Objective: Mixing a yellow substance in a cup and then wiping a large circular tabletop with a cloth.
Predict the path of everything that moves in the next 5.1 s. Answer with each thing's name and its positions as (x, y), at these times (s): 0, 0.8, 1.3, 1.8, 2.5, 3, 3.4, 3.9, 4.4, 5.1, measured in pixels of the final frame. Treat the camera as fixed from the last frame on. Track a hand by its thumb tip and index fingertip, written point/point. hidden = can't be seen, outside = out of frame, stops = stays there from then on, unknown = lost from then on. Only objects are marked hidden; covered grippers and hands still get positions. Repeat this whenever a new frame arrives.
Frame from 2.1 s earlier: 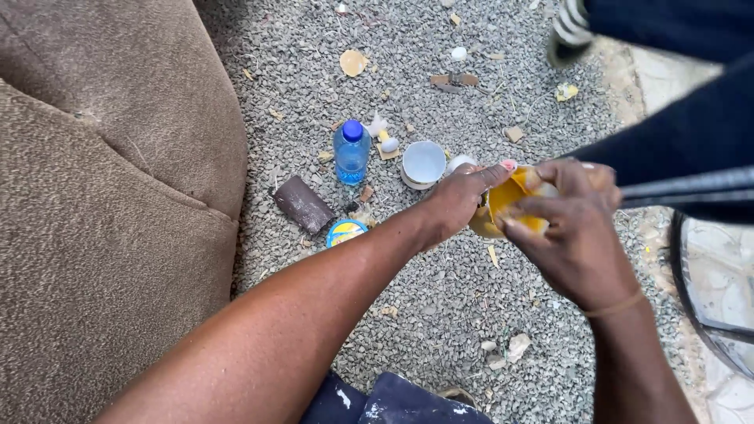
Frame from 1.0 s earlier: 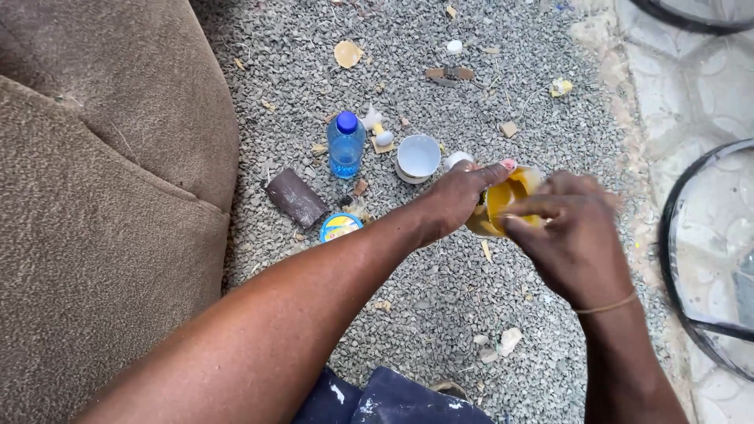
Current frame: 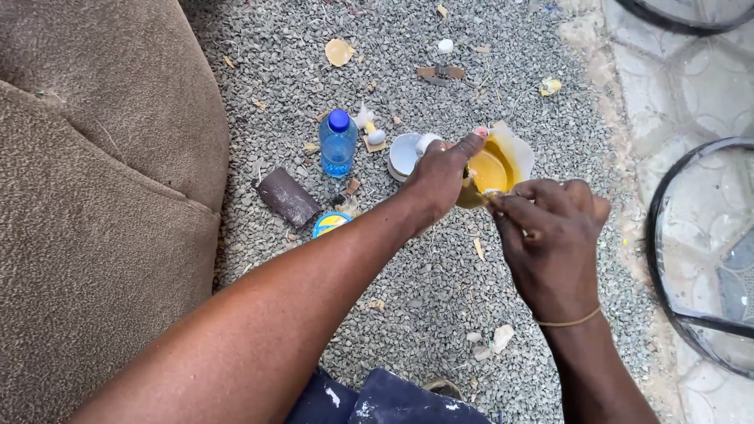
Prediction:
plastic cup of yellow mixture: (492, 167) (485, 162) (478, 146) (471, 150) (448, 147) (450, 176) (444, 191) (454, 215) (413, 251) hidden
small stirring stick: (485, 197) (508, 182) (509, 180) (527, 184) (481, 210) (458, 240) (434, 273) (434, 273) hidden hidden
white cotton wad: (428, 144) (417, 141) (408, 131) (404, 133) (386, 130) (396, 139) (404, 146) (414, 155) (410, 149) hidden
left hand: (476, 133)/(459, 154) (467, 132)/(445, 146) (454, 117)/(438, 133) (450, 120)/(436, 136) (427, 118)/(416, 132) (446, 146)/(433, 157) (441, 159)/(425, 171) (414, 113)/(432, 142) (397, 107)/(427, 139) unknown
right hand: (488, 204)/(493, 198) (549, 192)/(545, 187) (539, 198)/(539, 208) (546, 195)/(544, 203) (501, 216)/(496, 225) (492, 240)/(472, 217) (444, 238)/(484, 170) (429, 238)/(472, 192) (410, 289)/(427, 226) unknown

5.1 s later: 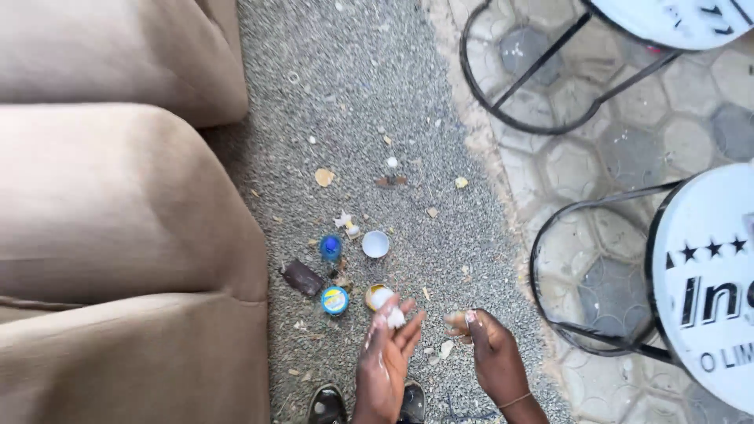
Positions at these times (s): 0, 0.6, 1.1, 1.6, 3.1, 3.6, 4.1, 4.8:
white cotton wad: (389, 309) (527, 334) (555, 228) (470, 95) (342, 13) (328, 20) (361, 16) (476, 19)
blue cloth: hidden outside outside outside outside (391, 48) (365, 44) (427, 55)
left hand: (380, 322)/(396, 296) (586, 388)/(526, 317) (543, 242)/(545, 204) (490, 127)/(471, 90) (349, 8)/(353, 20) (332, 19)/(336, 28) (366, 23)/(368, 25) (479, 16)/(474, 47)
right hand: (470, 318)/(449, 322) (653, 367)/outside outside/(721, 311) (595, 150)/(593, 191) (364, 43)/(376, 44) (407, 48)/(412, 47) (366, 69)/(363, 63) (428, 80)/(424, 85)

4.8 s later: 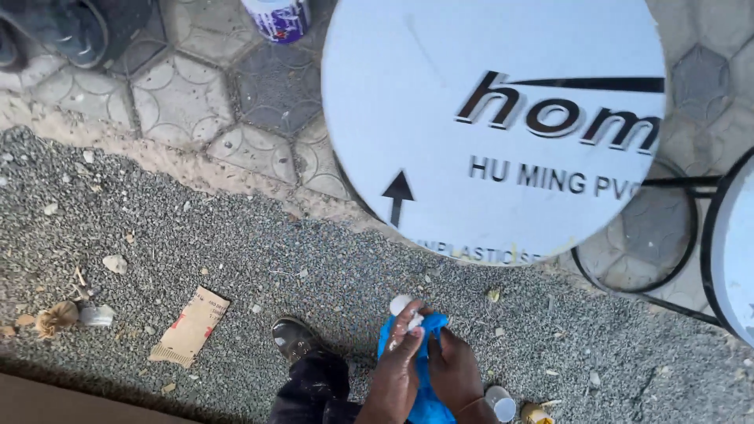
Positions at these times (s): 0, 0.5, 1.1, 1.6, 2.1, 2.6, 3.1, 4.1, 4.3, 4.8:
white cotton wad: (405, 310) (525, 302) (678, 157) (540, 189) (532, 179) (526, 187) (523, 181) (508, 204) (512, 207) (513, 285)
blue cloth: (422, 365) (510, 324) (520, 334) (445, 278) (453, 273) (424, 305) (403, 286) (385, 308) (440, 310) (483, 325)
left hand: (417, 331)/(424, 305) (569, 339)/(556, 320) (633, 178)/(621, 172) (538, 211)/(540, 201) (515, 203)/(515, 193) (509, 213)/(504, 198) (506, 208)/(502, 194) (466, 226)/(462, 209) (463, 226)/(456, 206) (489, 303)/(498, 298)
right hand: (430, 343)/(429, 340) (532, 338)/(526, 328) (535, 337)/(529, 323) (430, 289)/(433, 269) (456, 318)/(455, 270) (436, 303)/(423, 293) (410, 269)/(397, 268) (389, 297)/(385, 299) (444, 299)/(432, 300) (499, 328)/(497, 321)

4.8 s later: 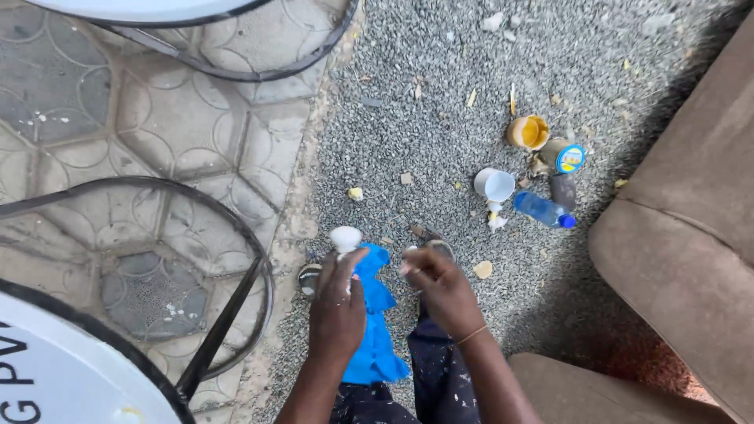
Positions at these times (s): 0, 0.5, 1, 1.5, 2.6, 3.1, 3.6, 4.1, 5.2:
white cotton wad: (345, 240) (452, 204) outside stops
blue cloth: (372, 316) (412, 296) (422, 283) (427, 291) (345, 253) (328, 274) (293, 353) (344, 314) (327, 324)
left hand: (355, 281)/(365, 250) (421, 271)/(410, 250) (394, 256)/(389, 240) (413, 276)/(410, 266) (303, 197)/(294, 178) (291, 199)/(287, 188) (273, 212)/(268, 208) (142, 249)/(158, 221) outside
right hand: (404, 274)/(403, 258) (476, 220)/(471, 210) (458, 212)/(454, 206) (422, 269)/(419, 263) (342, 256)/(333, 248) (314, 273)/(314, 262) (303, 392)/(277, 353) (370, 322)/(354, 303) (242, 288)/(247, 285)

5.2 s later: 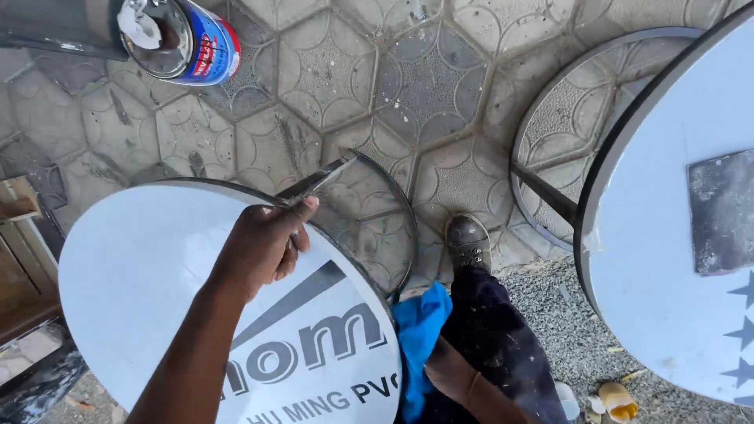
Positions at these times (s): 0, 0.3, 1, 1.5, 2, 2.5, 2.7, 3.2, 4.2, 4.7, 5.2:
blue cloth: (419, 336) (430, 337) (332, 219) (458, 351) (463, 295) (393, 263) (426, 304) (479, 276) (468, 420) (252, 319) (253, 289)
grey sandpaper sheet: (723, 212) (723, 212) (723, 212) (723, 212) (723, 212) (723, 212) (723, 212) (723, 212) (565, 323) (348, 324) (316, 289)
left hand: (305, 200)/(304, 251) (301, 201)/(297, 253) (298, 194)/(294, 242) (304, 207)/(287, 253) (316, 207)/(309, 259) (349, 216)/(345, 260) (352, 222)/(344, 263) (485, 289)/(451, 271) (468, 355)/(475, 353) (275, 259)/(259, 288) (274, 222)/(252, 259)
right hand: (381, 264)/(380, 264) (408, 285)/(408, 287) (327, 227)/(327, 234) (464, 357)/(452, 348) (459, 312)/(448, 308) (398, 270)/(389, 262) (419, 298)/(409, 287) (489, 297)/(495, 273) (548, 305)/(561, 287) (385, 286)/(377, 274) (342, 269)/(338, 267)

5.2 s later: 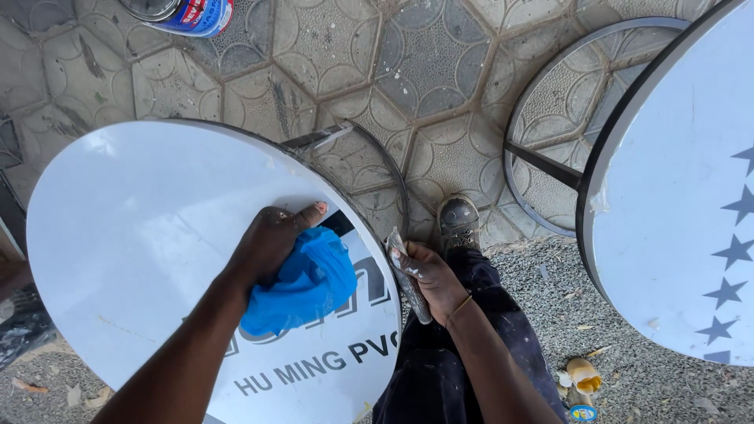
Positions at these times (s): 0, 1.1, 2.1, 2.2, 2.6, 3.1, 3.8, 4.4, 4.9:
blue cloth: (304, 283) (312, 290) (324, 296) (321, 288) (319, 290) (317, 288) (302, 291) (293, 289) (296, 286)
grey sandpaper sheet: (408, 276) (337, 191) (356, 199) (385, 217) (347, 183) (356, 188) (330, 184) (375, 214) (380, 208)
left hand: (320, 205)/(299, 249) (315, 197)/(297, 257) (326, 199)/(306, 258) (322, 199)/(303, 258) (324, 201)/(300, 259) (318, 199)/(296, 259) (299, 200)/(277, 263) (289, 199)/(270, 263) (291, 199)/(273, 263)
right hand: (391, 253)/(383, 252) (348, 185)/(341, 190) (351, 185)/(350, 185) (360, 205)/(359, 209) (324, 162)/(321, 175) (335, 184)/(334, 189) (289, 178)/(295, 179) (334, 222)/(340, 227) (337, 219)/(338, 217)

